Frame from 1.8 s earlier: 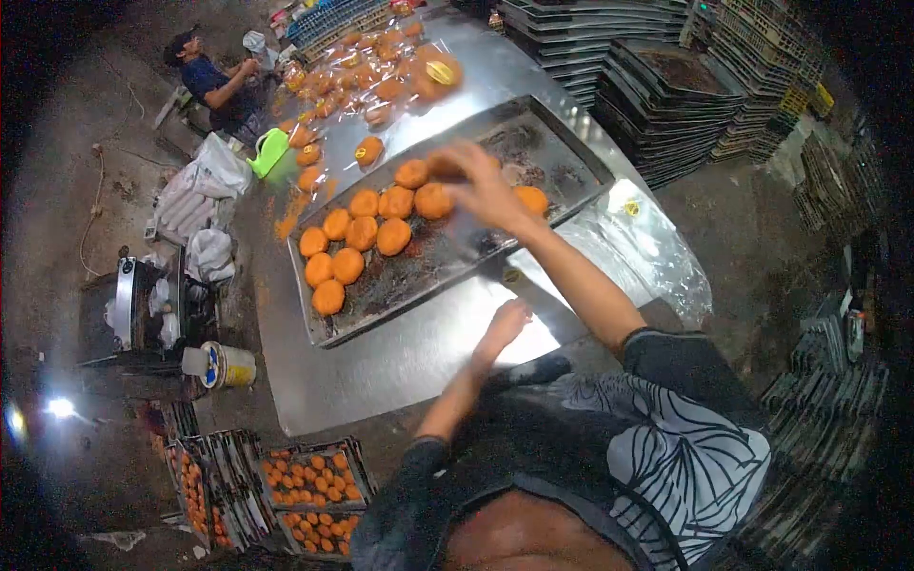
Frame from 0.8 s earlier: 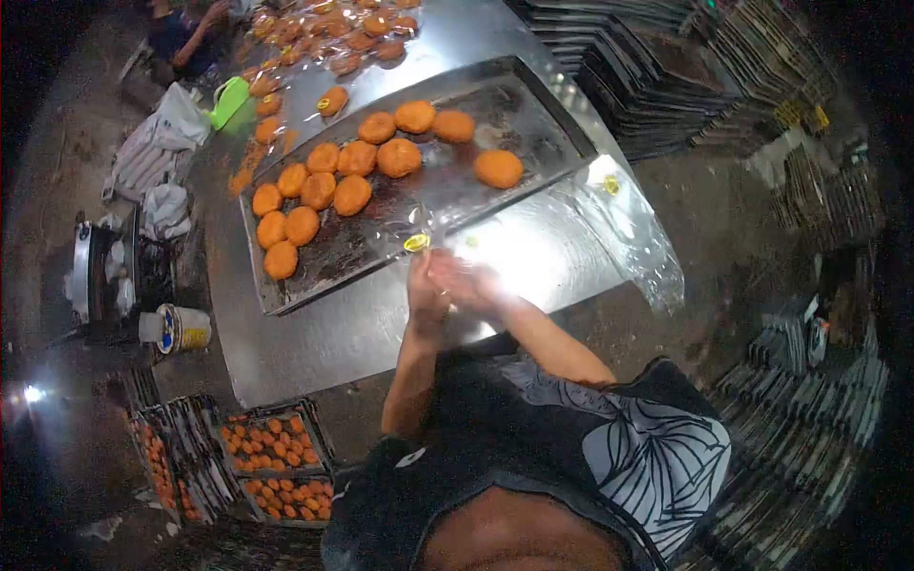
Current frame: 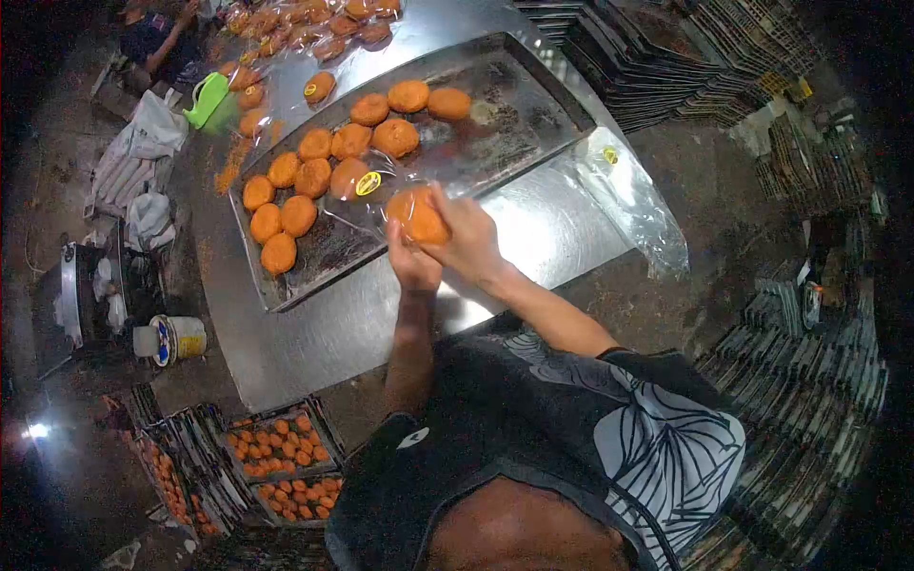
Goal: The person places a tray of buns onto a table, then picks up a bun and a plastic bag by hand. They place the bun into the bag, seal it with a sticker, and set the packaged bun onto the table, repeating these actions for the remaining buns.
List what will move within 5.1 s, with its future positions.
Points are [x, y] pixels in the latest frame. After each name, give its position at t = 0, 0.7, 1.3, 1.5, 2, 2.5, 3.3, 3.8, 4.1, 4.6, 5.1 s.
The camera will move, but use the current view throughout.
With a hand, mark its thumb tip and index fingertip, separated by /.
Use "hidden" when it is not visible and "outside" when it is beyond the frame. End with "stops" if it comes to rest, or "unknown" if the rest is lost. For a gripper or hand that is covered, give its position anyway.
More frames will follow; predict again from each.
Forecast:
round orange bun: [417, 216] [420, 77] hidden hidden hidden hidden hidden hidden hidden hidden hidden
round orange bun: [284, 170] [284, 170] [284, 170] [284, 170] [284, 170] [310, 182] [400, 195] hidden hidden hidden hidden
round orange bun: [348, 178] [348, 178] [348, 178] [348, 178] [348, 178] [348, 178] [348, 178] [348, 178] [348, 178] [348, 178] [340, 263]
round orange bun: [314, 144] [314, 144] [314, 144] [314, 144] [314, 144] [343, 152] [368, 157] stops
clear bag with yellow label: [383, 200] [427, 69] hidden hidden hidden hidden hidden hidden hidden hidden hidden
clear bag with yellow label: hidden hidden [521, 247] [526, 262] [302, 270] [243, 362] [400, 189] hidden hidden hidden hidden
clear bag with yellow label: hidden hidden hidden hidden hidden hidden hidden [490, 260] [512, 273] [356, 265] [297, 275]
left hand: [393, 221]/[401, 194] [512, 263]/[507, 241] [528, 266]/[523, 262] [524, 273]/[525, 270] [312, 279]/[320, 266] [239, 367]/[244, 360] [440, 256]/[443, 246] [483, 254]/[483, 251] [518, 281]/[512, 282] [356, 266]/[361, 258] [305, 285]/[296, 264]
right hand: [421, 243]/[432, 186] [437, 97]/[440, 85] [543, 265]/[546, 267] [546, 269]/[543, 269] [332, 267]/[325, 269] [307, 194]/[297, 174] [406, 160]/[406, 156] [514, 281]/[509, 280] [538, 271]/[537, 274] [398, 255]/[381, 264] [352, 292]/[326, 250]

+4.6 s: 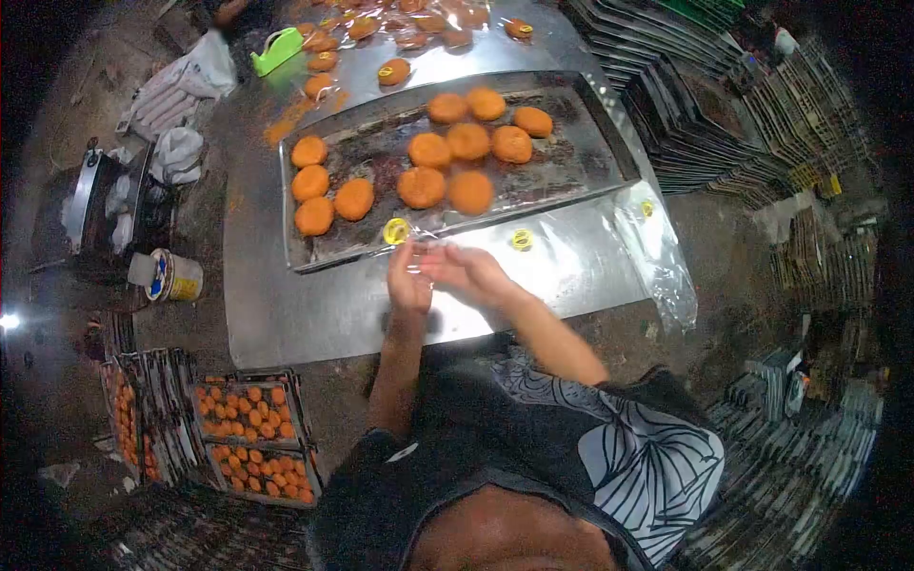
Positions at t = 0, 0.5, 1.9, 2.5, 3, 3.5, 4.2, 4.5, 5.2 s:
round orange bun: [470, 191] [391, 235] hidden hidden hidden hidden hidden hidden hidden
round orange bun: [421, 187] [421, 187] [421, 187] [415, 187] [394, 233] [516, 46] hidden hidden hidden
clear bag with yellow label: [406, 241] [350, 232] hidden hidden hidden hidden hidden hidden hidden
clear bag with yellow label: hidden hidden [547, 276] [323, 251] [367, 203] [537, 41] hidden hidden hidden
clear bag with yellow label: hidden hidden hidden hidden hidden hidden [539, 289] [501, 215] [234, 323]
left hand: [403, 243]/[410, 238] [353, 245]/[348, 223] [552, 286]/[552, 286] [327, 249]/[330, 242] [361, 219]/[373, 199] [541, 288]/[535, 272] [549, 293]/[542, 290] [517, 245]/[520, 237] [229, 330]/[230, 322]
right hand: [451, 242]/[431, 246] [400, 263]/[393, 214] [563, 288]/[563, 285] [406, 217]/[416, 181] [397, 248]/[427, 181] [508, 103]/[515, 85] [556, 289]/[553, 296] [526, 220]/[513, 215] [315, 203]/[307, 186]

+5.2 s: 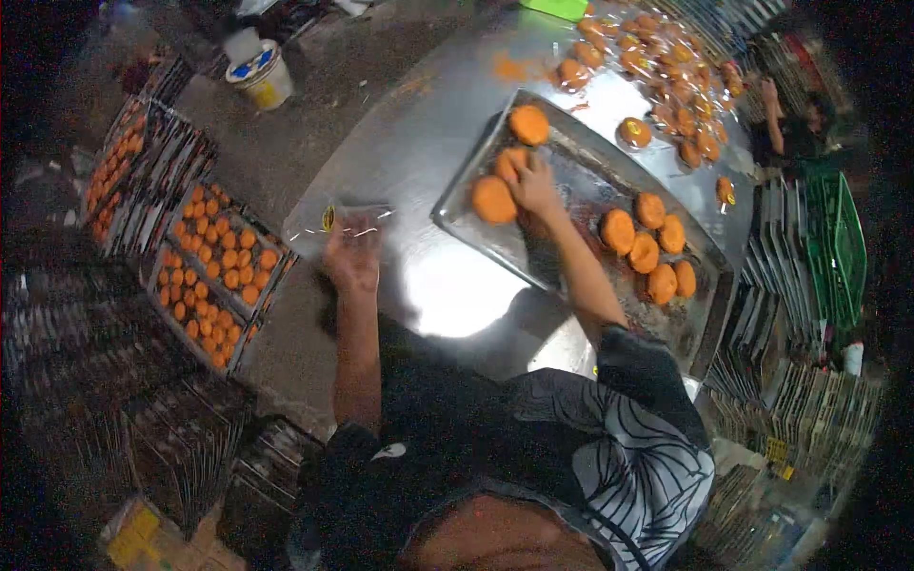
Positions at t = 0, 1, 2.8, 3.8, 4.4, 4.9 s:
round orange bun: [511, 163] [633, 326] hidden hidden hidden hidden
round orange bun: [539, 210] [539, 210] [539, 210] [571, 301] hidden hidden
clear bag with yellow label: [346, 223] [666, 295] hidden hidden hidden hidden
clear bag with yellow label: hidden hidden [589, 319] [607, 331] hidden hidden
clear bag with yellow label: hidden hidden hidden hidden [608, 376] [651, 384]
left hand: [334, 224]/[342, 217] [656, 332]/[655, 316] [574, 335]/[579, 316] [578, 309]/[589, 319] [601, 393]/[597, 389] [640, 421]/[647, 416]
right hand: [509, 182]/[516, 160] [647, 353]/[678, 342] [615, 360]/[594, 341] [627, 354]/[628, 338] [600, 430]/[599, 417] [669, 398]/[659, 383]

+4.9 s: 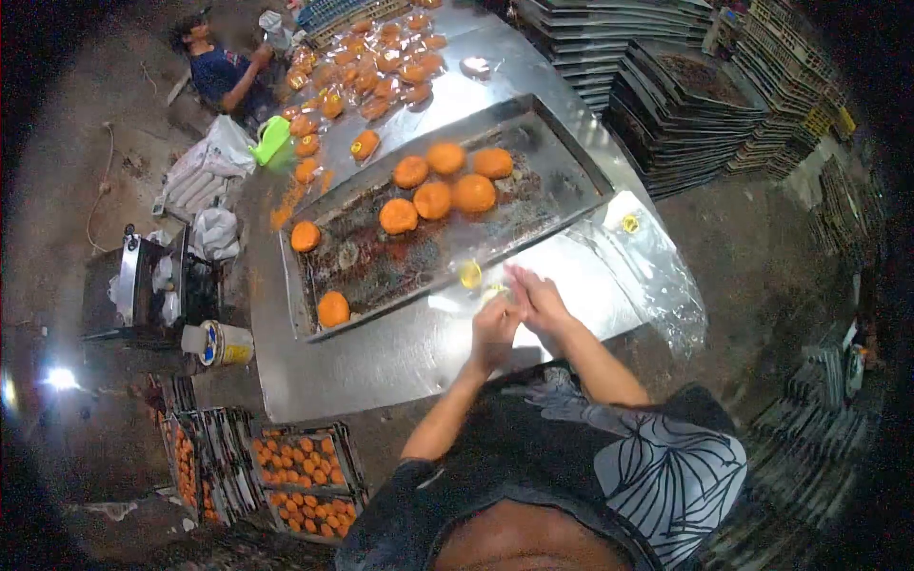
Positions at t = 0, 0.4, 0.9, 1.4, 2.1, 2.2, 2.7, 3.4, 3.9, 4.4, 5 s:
round orange bun: [491, 163] [491, 163] [483, 202] [378, 372] [369, 42] [353, 23] hidden hidden hidden hidden hidden
round orange bun: [474, 194] [470, 191] [451, 242] [451, 242] [451, 242] [451, 242] [451, 242] [446, 242] [378, 367] [448, 295] hidden
clear bag with yellow label: [480, 281] [383, 328] [318, 406] [339, 355] [369, 44] [353, 24] hidden hidden hidden hidden hidden
clear bag with yellow label: hidden hidden hidden hidden hidden [498, 314] [553, 346] [364, 395] [331, 371] [449, 299] hidden
left hand: [518, 314]/[517, 304] [375, 329]/[376, 322] [311, 409]/[315, 403] [358, 374]/[356, 352] [517, 333]/[514, 330] [510, 333]/[509, 333] [561, 360]/[559, 357] [356, 402]/[360, 396] [340, 373]/[331, 359] [497, 347]/[486, 326] [499, 327]/[495, 326]
right hand: [524, 265]/[508, 265] [445, 214]/[449, 197] [475, 209]/[485, 197] [388, 392]/[372, 376] [466, 296]/[462, 250] [520, 347]/[519, 339] [561, 367]/[557, 355] [434, 258]/[446, 229] [381, 388]/[360, 359] [464, 277]/[467, 274] [513, 358]/[507, 351]

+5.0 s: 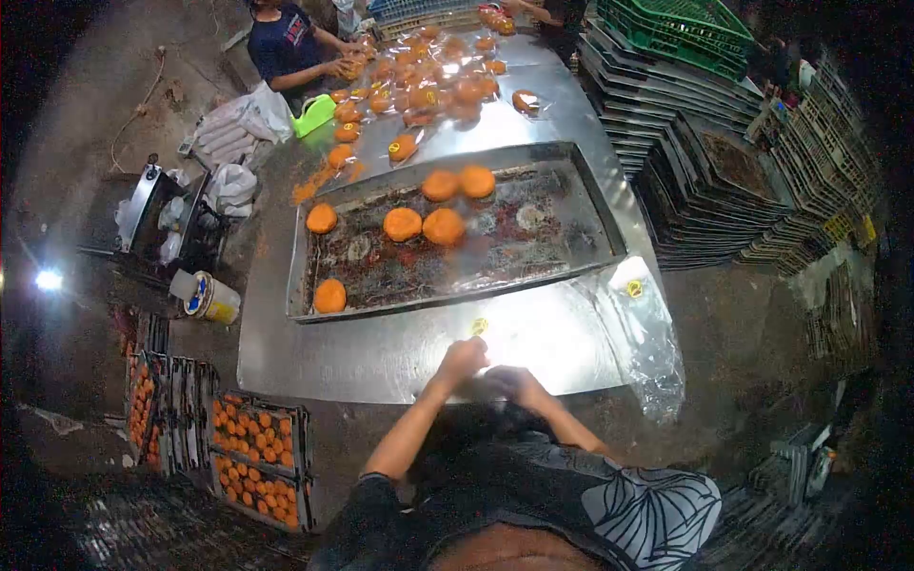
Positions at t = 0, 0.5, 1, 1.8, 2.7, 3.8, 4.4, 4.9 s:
round orange bun: [321, 218] [321, 218] [321, 218] [308, 304] hidden hidden hidden hidden
round orange bun: [444, 227] [444, 227] [444, 227] [444, 227] [444, 227] [444, 227] [339, 313] hidden
clear bag with yellow label: [480, 340] [475, 357] [309, 290] [261, 308] hidden hidden hidden hidden
clear bag with yellow label: hidden hidden hidden hidden [405, 336] [308, 314] [293, 294] hidden
left hand: [486, 355]/[482, 353] [480, 378]/[479, 373] [316, 300]/[324, 288] [257, 314]/[260, 305] [408, 363]/[406, 357] [303, 313]/[306, 309] [285, 299]/[295, 286] [411, 371]/[421, 358]
right hand: [493, 387]/[488, 379] [487, 375]/[491, 380] [321, 293]/[316, 291] [307, 286]/[311, 278] [390, 296]/[393, 280] [377, 276]/[382, 253] [302, 326]/[293, 295] [351, 219]/[362, 214]

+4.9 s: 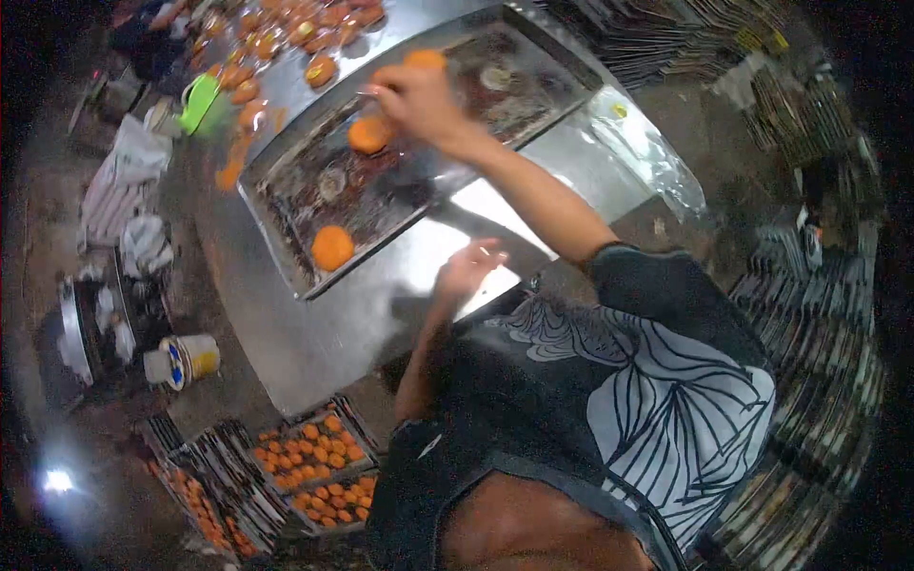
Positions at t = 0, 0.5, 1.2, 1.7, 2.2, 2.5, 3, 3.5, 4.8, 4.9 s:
round orange bun: [333, 247] [333, 247] [333, 247] [329, 243] [319, 234] [309, 109] hidden hidden hidden hidden
clear bag with yellow label: hidden [539, 225] [441, 160] [259, 366] [282, 241] [292, 113] hidden hidden hidden hidden
pack of clear plastic bags: [650, 150] [650, 150] [650, 150] [650, 150] [650, 150] [650, 150] [644, 152] [630, 146] [654, 171] [664, 179]
left hand: [490, 262]/[487, 245] [548, 229]/[546, 227] [461, 220]/[449, 206] [260, 369]/[259, 359] [301, 258]/[321, 232] [403, 268]/[419, 250] [479, 193]/[486, 184] [575, 170]/[571, 169] [669, 149]/[679, 160] [673, 157]/[683, 166]
right hand: [369, 107]/[375, 100] [562, 240]/[559, 235] [466, 176]/[442, 173] [318, 259]/[322, 233] [312, 249]/[320, 207] [273, 170]/[278, 157] [713, 214]/[719, 220] [651, 163]/[649, 149] [699, 210]/[696, 205] [710, 226]/[708, 221]

